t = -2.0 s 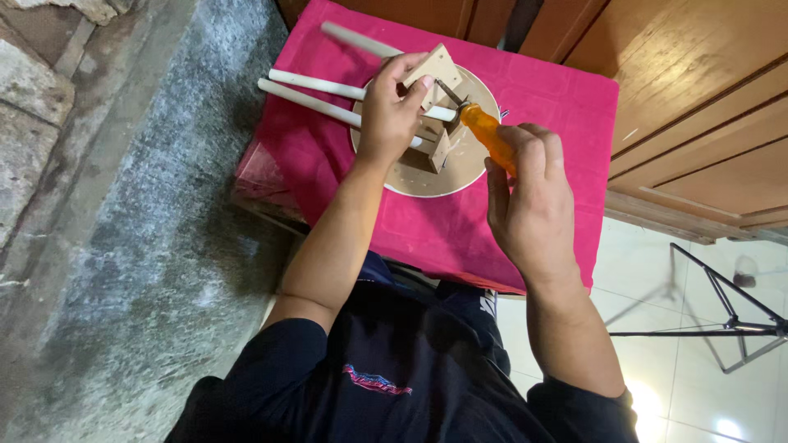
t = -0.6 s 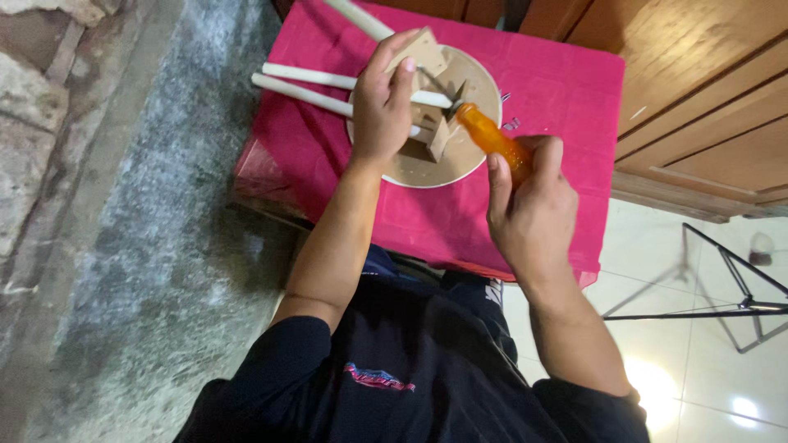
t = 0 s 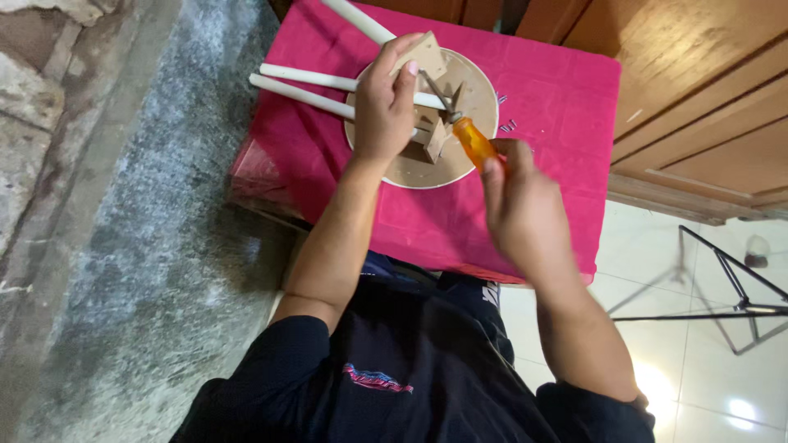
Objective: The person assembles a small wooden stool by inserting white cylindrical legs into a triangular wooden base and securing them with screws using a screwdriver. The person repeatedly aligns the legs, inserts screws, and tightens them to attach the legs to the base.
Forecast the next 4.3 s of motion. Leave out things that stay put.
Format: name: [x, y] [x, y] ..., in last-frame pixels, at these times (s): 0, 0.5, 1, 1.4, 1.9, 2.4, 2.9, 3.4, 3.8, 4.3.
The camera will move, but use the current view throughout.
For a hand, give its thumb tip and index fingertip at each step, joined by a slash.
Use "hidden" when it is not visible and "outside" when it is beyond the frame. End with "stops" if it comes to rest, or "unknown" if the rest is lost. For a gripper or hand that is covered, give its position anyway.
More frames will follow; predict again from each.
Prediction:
orange-handled screwdriver: [469, 135] [474, 121] [472, 133] [476, 123] [466, 127] [467, 125] [483, 126] [465, 132] [475, 122] [463, 118]
right hand: [485, 161]/[495, 143] [486, 167]/[496, 137] [474, 164]/[514, 138] [501, 149]/[529, 149] [478, 170]/[505, 138] [488, 167]/[507, 137] [491, 162]/[532, 144] [481, 171]/[511, 159] [490, 165]/[507, 125] [485, 172]/[482, 132]

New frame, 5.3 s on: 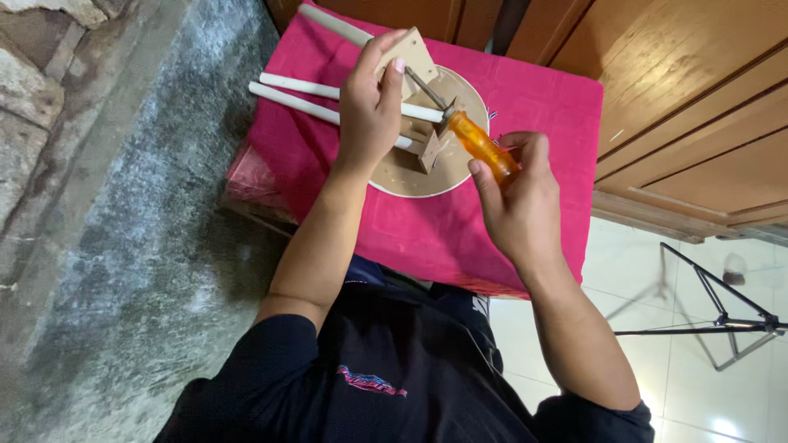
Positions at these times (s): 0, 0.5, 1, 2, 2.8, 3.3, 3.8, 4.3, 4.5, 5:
orange-handled screwdriver: [467, 132] [470, 134] [466, 139] [467, 138] [455, 128] [459, 135] [467, 129] [447, 136] [450, 137] [457, 131]
white leg with wooden plate: [409, 55] [403, 65] [405, 69] [409, 70] [405, 75] stops
left hand: [398, 62]/[405, 37] [394, 69]/[398, 44] [394, 73]/[399, 49] [399, 77]/[404, 54] [395, 81]/[398, 57] stops
right hand: [477, 162]/[507, 145] [483, 166]/[500, 142] [478, 177]/[493, 144] [477, 174]/[494, 140] [474, 166]/[477, 128] [470, 163]/[490, 124] [483, 141]/[480, 135] [463, 159]/[467, 124] [463, 159]/[484, 120] [468, 139]/[477, 133]

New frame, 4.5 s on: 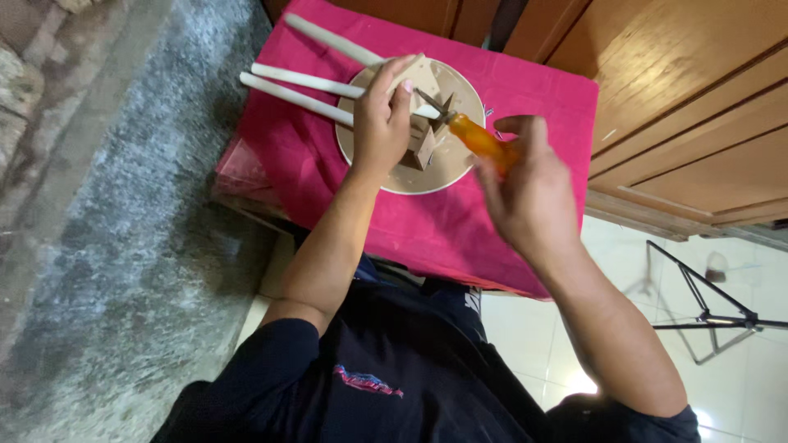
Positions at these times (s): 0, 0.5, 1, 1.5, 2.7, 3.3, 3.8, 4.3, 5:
left hand: [410, 78]/[415, 52] [411, 74]/[416, 49] [413, 78]/[417, 55] [406, 77]/[411, 54] [419, 77]/[425, 51] [420, 78]/[425, 55] [420, 79]/[424, 55] [420, 78]/[425, 53] [423, 88]/[427, 63]
right hand: [481, 156]/[505, 116] [486, 135]/[495, 129] [481, 133]/[498, 127] [489, 168]/[471, 137] [480, 152]/[497, 134] [478, 157]/[477, 128] [480, 176]/[476, 144] [498, 173]/[481, 138] [504, 164]/[486, 132]

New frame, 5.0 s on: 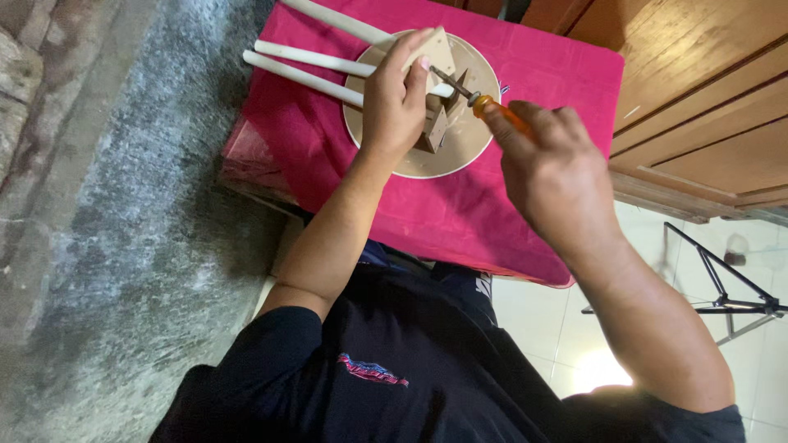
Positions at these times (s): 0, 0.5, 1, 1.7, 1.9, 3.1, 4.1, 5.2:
orange-handled screwdriver: [484, 106] [484, 111] [476, 107] [485, 107] [496, 102] [519, 113] [471, 180] [449, 185]
white leg with wooden plate: [433, 52] [422, 49] [426, 38] [435, 56] [443, 47] [485, 44] [474, 52] [474, 52]
white leg with wooden plate: [441, 90] [441, 90] [441, 90] [441, 90] [441, 90] [441, 90] [461, 73] outside
left hand: [426, 59]/[430, 30] [417, 54]/[422, 25] [415, 51]/[420, 24] [423, 57]/[427, 31] [428, 53]/[433, 27] [482, 44]/[470, 27] [433, 99]/[439, 76] [404, 57]/[396, 42]
right hand: [511, 140]/[493, 105] [495, 134]/[508, 106] [483, 120]/[488, 104] [493, 125]/[499, 98] [502, 122]/[512, 99] [529, 127]/[534, 116] [485, 198]/[482, 172] [471, 113]/[466, 96]

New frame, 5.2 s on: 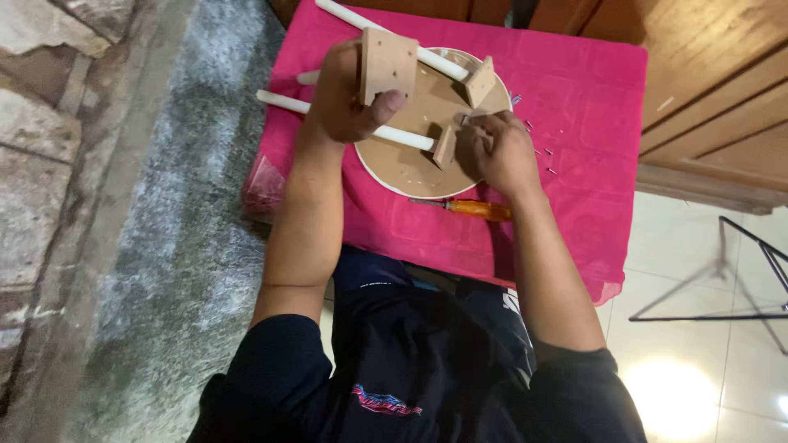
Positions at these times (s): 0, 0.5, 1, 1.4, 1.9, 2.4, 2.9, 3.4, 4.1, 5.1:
orange-handled screwdriver: [465, 207] [465, 207] [465, 207] [465, 207] [465, 207] [465, 207] [480, 198] [613, 123] [671, 153] [689, 180]
white leg with wooden plate: [384, 69] [338, 107] [405, 106] [438, 95] [424, 88] [416, 71] [413, 62] [454, 74] [450, 79] [453, 83]
long metal screw: [464, 121] [478, 114] [494, 106] [481, 127] [471, 145] [466, 155] stops
left hand: [404, 100]/[397, 83] [352, 115]/[374, 57] [417, 92]/[434, 94] [439, 117]/[441, 60] [435, 116]/[439, 64] [431, 90]/[436, 53] [430, 80]/[431, 45] [449, 92]/[453, 60] [449, 97]/[455, 70] [454, 92]/[456, 60]
right hand: [481, 137]/[474, 121] [460, 127]/[457, 118] [492, 110]/[496, 99] [493, 133]/[499, 121] [511, 116]/[512, 115] [467, 174]/[475, 168] [477, 210]/[477, 188] [588, 122]/[639, 97] [639, 164]/[697, 145] [676, 199]/[750, 175]

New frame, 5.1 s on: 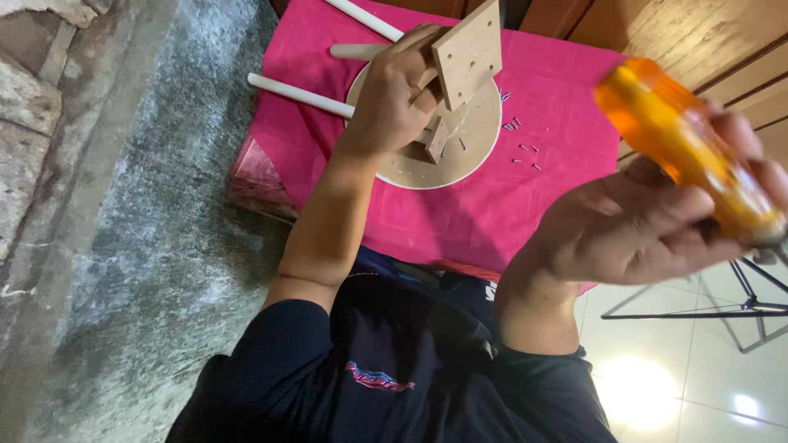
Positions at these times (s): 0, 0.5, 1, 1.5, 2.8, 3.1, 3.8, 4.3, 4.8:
orange-handled screwdriver: [696, 158] [570, 110] [452, 189] [464, 188] stops
white leg with wooden plate: [465, 55] [454, 46] [446, 48] [450, 54] [476, 75] [477, 75] [470, 70] [473, 68] [449, 75]
long metal screw: [462, 144] [462, 144] [462, 144] hidden [480, 95] [474, 98] [465, 93] [457, 88] [448, 83]
left hand: [454, 76]/[458, 43] [443, 69]/[452, 42] [425, 72]/[435, 52] [444, 74]/[445, 55] [466, 100]/[469, 61] [470, 103]/[485, 63] [464, 103]/[465, 83] [459, 100]/[461, 84] [442, 107]/[445, 64]
right hand: [676, 181]/[745, 160] [563, 112]/[581, 93] [452, 189]/[464, 161] [463, 157]/[472, 146] [492, 104]/[493, 94] [485, 105]/[486, 96] [475, 100]/[487, 88] [467, 94]/[483, 98] [505, 110]/[500, 107]

